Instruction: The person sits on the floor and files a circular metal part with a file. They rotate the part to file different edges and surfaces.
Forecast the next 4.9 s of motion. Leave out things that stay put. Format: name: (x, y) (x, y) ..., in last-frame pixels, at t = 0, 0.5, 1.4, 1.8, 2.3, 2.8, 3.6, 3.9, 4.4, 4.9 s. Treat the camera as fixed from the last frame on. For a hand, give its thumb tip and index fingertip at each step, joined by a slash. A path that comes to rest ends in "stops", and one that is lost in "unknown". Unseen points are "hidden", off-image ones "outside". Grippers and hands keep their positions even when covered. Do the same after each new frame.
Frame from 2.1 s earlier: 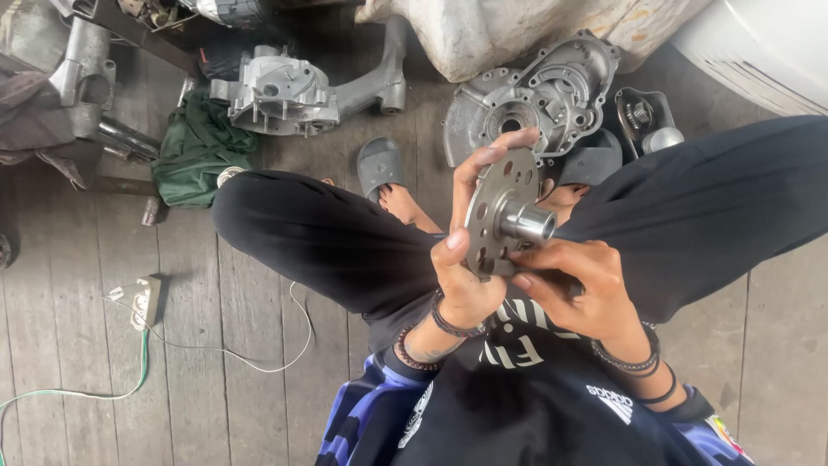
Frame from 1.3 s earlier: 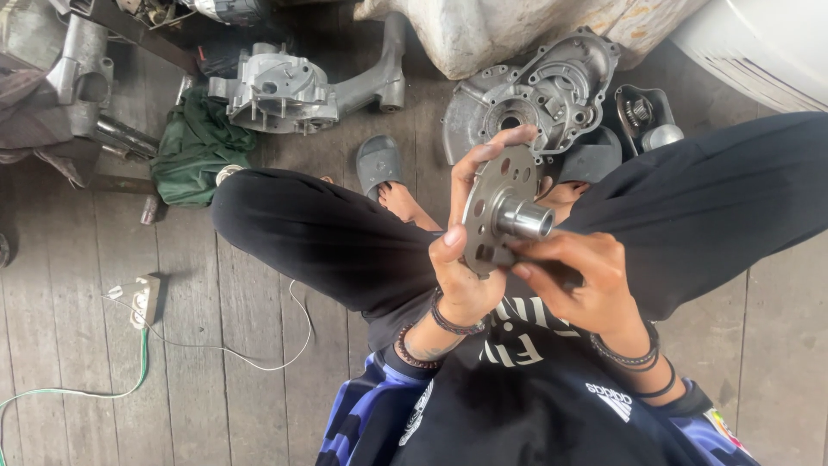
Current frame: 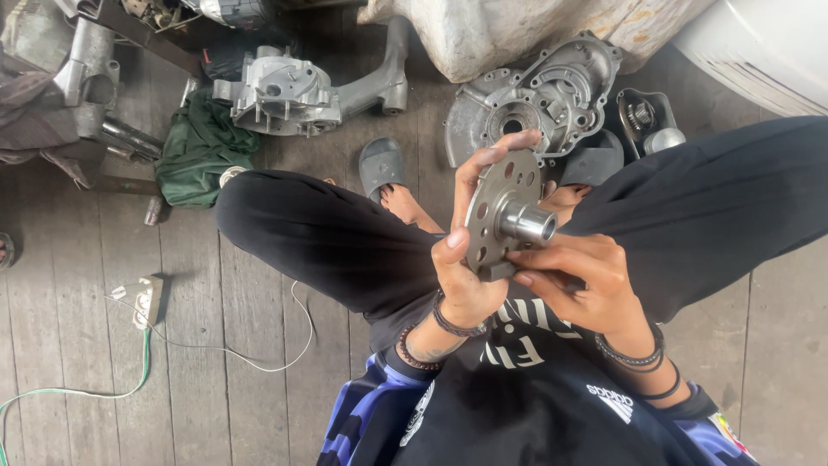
flat metal file: (552, 277) (559, 269) (563, 265) (549, 280) (549, 278) (557, 276) (577, 214) (577, 217) (580, 212) (577, 255)
left hand: (461, 227)/(507, 159) (466, 229)/(511, 159) (464, 226)/(508, 157) (462, 226)/(504, 160) (456, 221)/(504, 152) (460, 225)/(507, 158) (467, 226)/(517, 156) (462, 225)/(512, 156) (462, 223)/(508, 158) (459, 241)/(506, 178)
right hand: (516, 272)/(519, 263) (523, 264)/(525, 254) (529, 254)/(542, 257) (513, 275)/(516, 264) (514, 271)/(516, 263) (520, 268)/(526, 263) (554, 229)/(556, 240) (551, 225)/(543, 234) (557, 218)/(555, 227) (548, 240)/(557, 237)

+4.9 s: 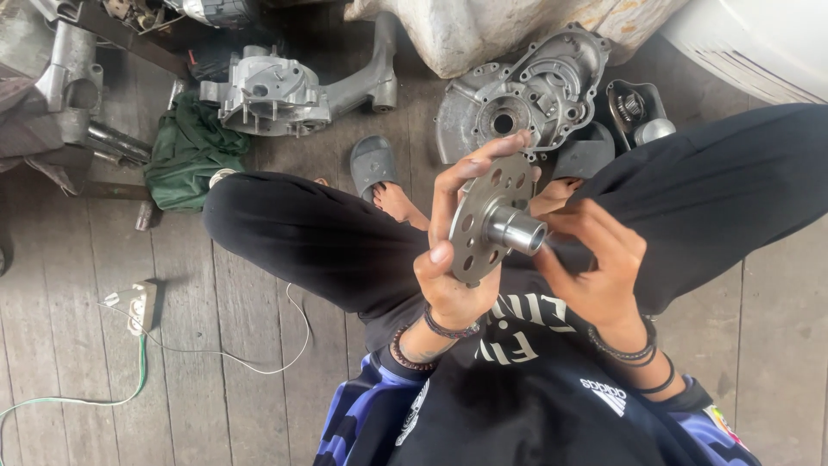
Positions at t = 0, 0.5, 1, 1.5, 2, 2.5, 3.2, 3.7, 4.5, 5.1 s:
perforated metal disc with hub: (494, 221) (503, 231) (502, 232) (505, 235) (506, 237) (508, 237) (512, 237) (520, 236) (529, 238) (529, 240)
flat metal file: (567, 249) (577, 234) (579, 227) (592, 215) (595, 214) (598, 214) (589, 229) (595, 224) (628, 176) (628, 180)
left hand: (445, 239)/(490, 173) (462, 260)/(503, 194) (457, 261)/(505, 199) (461, 261)/(512, 198) (465, 259)/(516, 200) (467, 259)/(521, 199) (468, 257)/(528, 198) (481, 249)/(539, 182) (503, 251)/(556, 191) (502, 245)/(559, 192)
right hand: (537, 234)/(547, 231) (547, 221)/(549, 215) (548, 213)/(560, 207) (554, 193)/(571, 189) (559, 194)/(574, 186) (563, 192)/(578, 186) (552, 211)/(565, 204) (566, 203)/(571, 193) (577, 196)/(580, 192) (566, 214)/(563, 211)

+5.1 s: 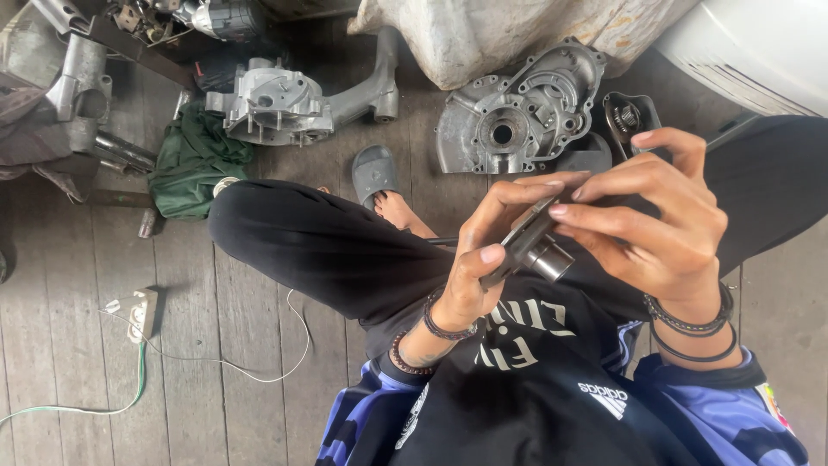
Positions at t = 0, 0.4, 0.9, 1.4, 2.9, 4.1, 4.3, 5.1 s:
perforated metal disc with hub: (527, 242) (530, 241) (529, 240) (530, 243) (557, 262) (559, 274) (564, 270) (552, 259)
flat metal file: (621, 185) (633, 183) (637, 182) (639, 196) (661, 232) (666, 239) (654, 237) (657, 241)
left hand: (500, 247)/(555, 196) (504, 247)/(559, 194) (494, 236)/(553, 192) (489, 302)/(563, 162) (541, 309)/(592, 180) (553, 325)/(600, 193) (556, 326)/(598, 200) (547, 313)/(603, 192)
right hand: (563, 218)/(559, 215) (570, 204)/(583, 198) (568, 208)/(571, 201) (580, 200)/(592, 195) (590, 232)/(603, 221) (592, 238)/(607, 222) (613, 231)/(623, 213) (592, 232)/(593, 232)

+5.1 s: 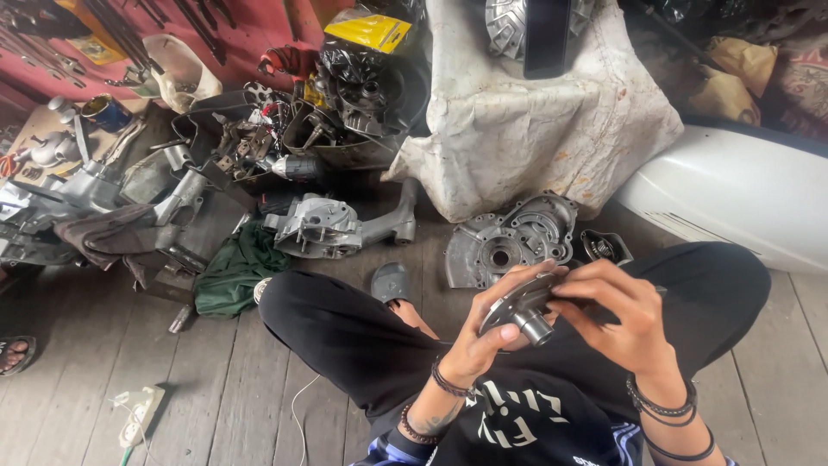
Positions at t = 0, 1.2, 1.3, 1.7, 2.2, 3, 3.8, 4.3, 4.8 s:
flat metal file: (593, 298) (592, 293) (588, 295) (575, 300) (581, 295) (586, 300) (578, 296) stops
right hand: (549, 293)/(550, 293) (554, 285)/(557, 278) (547, 292)/(547, 289) (547, 299)/(552, 293) (556, 291)/(563, 282) (541, 297)/(544, 294) (540, 291)/(546, 283) (535, 296)/(539, 291) (536, 290)/(541, 282)

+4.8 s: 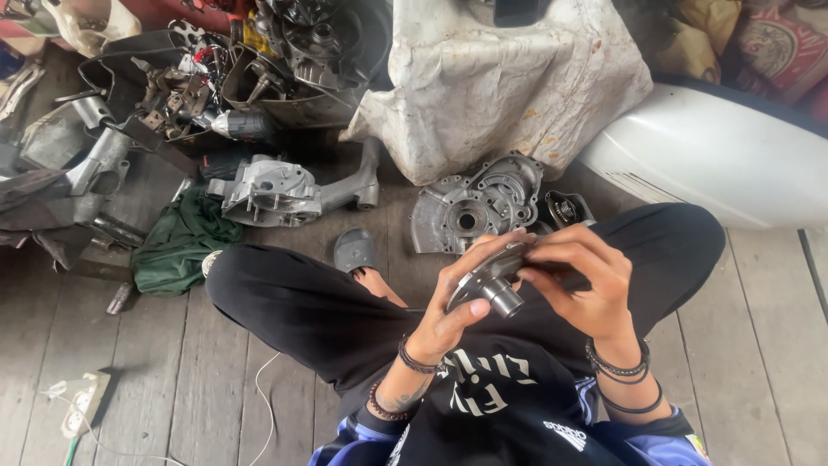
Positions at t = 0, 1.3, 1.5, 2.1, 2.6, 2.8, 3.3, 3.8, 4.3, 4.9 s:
perforated metal disc with hub: (489, 278) (490, 275) (490, 274) (490, 273) (485, 271) (477, 266) (476, 257) (467, 256) (462, 253) (459, 256)
flat metal file: (554, 268) (550, 264) (549, 265) (551, 262) (553, 267) (549, 281) (517, 308) (508, 310) (502, 306) (498, 317)
left hand: (488, 309)/(523, 230) (483, 303)/(516, 226) (485, 297)/(518, 228) (473, 283)/(516, 225) (458, 275)/(506, 219) (436, 265)/(492, 211) (432, 252)/(486, 203) (423, 254)/(467, 206) (421, 253)/(462, 200) (424, 255)/(454, 203)
right hand: (517, 263)/(522, 255) (520, 255)/(530, 251) (522, 256)/(528, 253) (524, 252)/(534, 246) (539, 259)/(552, 248) (534, 279)/(543, 273) (495, 308)/(499, 300) (486, 308)/(488, 302) (482, 304)/(486, 297) (475, 314)/(478, 308)

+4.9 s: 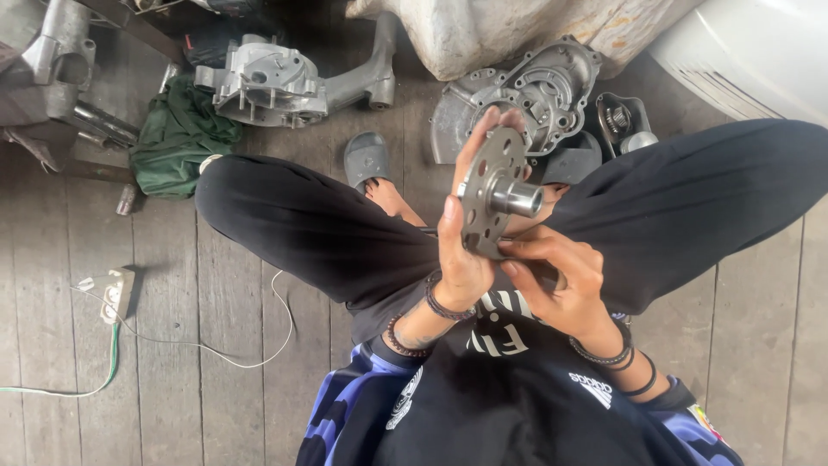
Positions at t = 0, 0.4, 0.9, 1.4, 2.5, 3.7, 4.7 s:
perforated metal disc with hub: (497, 194) (504, 193) (490, 191) (505, 196) (512, 200) (512, 224) (521, 238)
flat metal file: (534, 265) (536, 260) (535, 263) (559, 224) (577, 222) (562, 257) (565, 270)
left hand: (452, 196)/(494, 117) (479, 211)/(509, 108) (446, 199)/(486, 112) (466, 187)/(526, 124) (467, 190)/(535, 129) (464, 274)/(521, 190) (485, 285)/(546, 210)
right hand: (507, 260)/(510, 252) (508, 251)/(504, 241) (507, 253)/(509, 250) (530, 233)/(538, 234) (551, 226)/(555, 234) (535, 246)/(549, 220) (529, 258)/(557, 222)

